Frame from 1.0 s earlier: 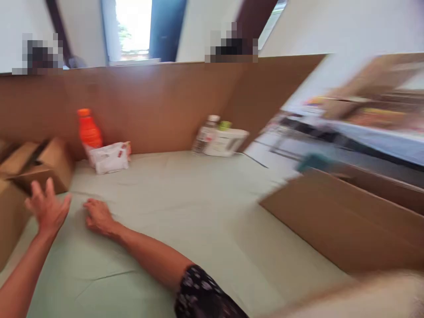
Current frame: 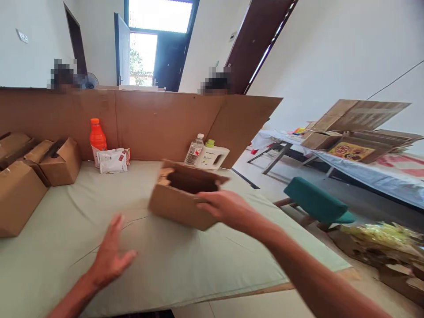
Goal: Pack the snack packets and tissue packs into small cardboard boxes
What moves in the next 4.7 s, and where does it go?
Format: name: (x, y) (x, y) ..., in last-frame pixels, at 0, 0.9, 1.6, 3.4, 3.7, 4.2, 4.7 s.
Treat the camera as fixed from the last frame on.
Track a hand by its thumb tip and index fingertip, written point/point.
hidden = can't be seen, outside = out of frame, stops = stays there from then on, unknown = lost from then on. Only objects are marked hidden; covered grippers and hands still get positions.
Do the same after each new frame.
small cardboard box with notched flaps: (187, 194) (118, 218) (108, 205) (115, 214) (114, 211) (106, 214) (108, 210)
white packet with dark red print: (113, 161) (115, 167) (158, 172) (116, 218) (116, 218) (116, 218) hidden
red and pink snack packet: (128, 156) (128, 156) (128, 156) (128, 167) (137, 163) (104, 208) (106, 207)
left hand: (131, 251)/(125, 219) (76, 227)/(82, 223) (86, 221)/(98, 211) (84, 228)/(93, 221) (84, 226)/(91, 221) (79, 228)/(87, 226) (77, 227)/(56, 208)
right hand: (200, 205)/(196, 206) (117, 165)/(115, 159) (162, 172)/(167, 177) (125, 164)/(133, 166) (141, 165)/(148, 167) (117, 205)/(119, 208) (134, 185)/(130, 175)

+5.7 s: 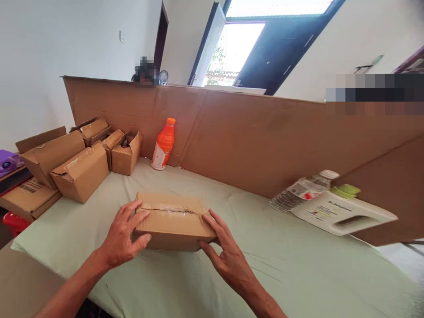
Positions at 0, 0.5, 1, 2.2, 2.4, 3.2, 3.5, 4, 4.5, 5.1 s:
small cardboard box with notched flaps: (172, 221) (108, 180) (108, 180) (108, 180) (108, 180) (105, 181) (101, 180) (104, 183) (100, 183) (103, 177)
white packet with dark red print: (175, 227) (175, 227) (175, 227) (175, 227) (175, 227) (175, 227) (175, 227) (175, 227) (113, 189) hidden
red and pink snack packet: (103, 181) (103, 181) (103, 181) (103, 181) (103, 181) (103, 181) (103, 181) (112, 187) hidden hidden
left hand: (145, 233)/(150, 215) (100, 213)/(90, 195) (107, 229)/(109, 220) (113, 259)/(111, 245) (103, 236)/(102, 226) (100, 195)/(103, 195) (96, 199)/(101, 196) (94, 204)/(101, 199) (91, 201)/(99, 198) (100, 216)/(103, 213)
right hand: (203, 239)/(202, 216) (126, 190)/(130, 173) (141, 259)/(138, 241) (158, 288)/(154, 266) (160, 289)/(155, 268) (134, 196)/(128, 190) (107, 180)/(107, 183) (120, 178)/(114, 181) (112, 176)/(114, 180) unknown

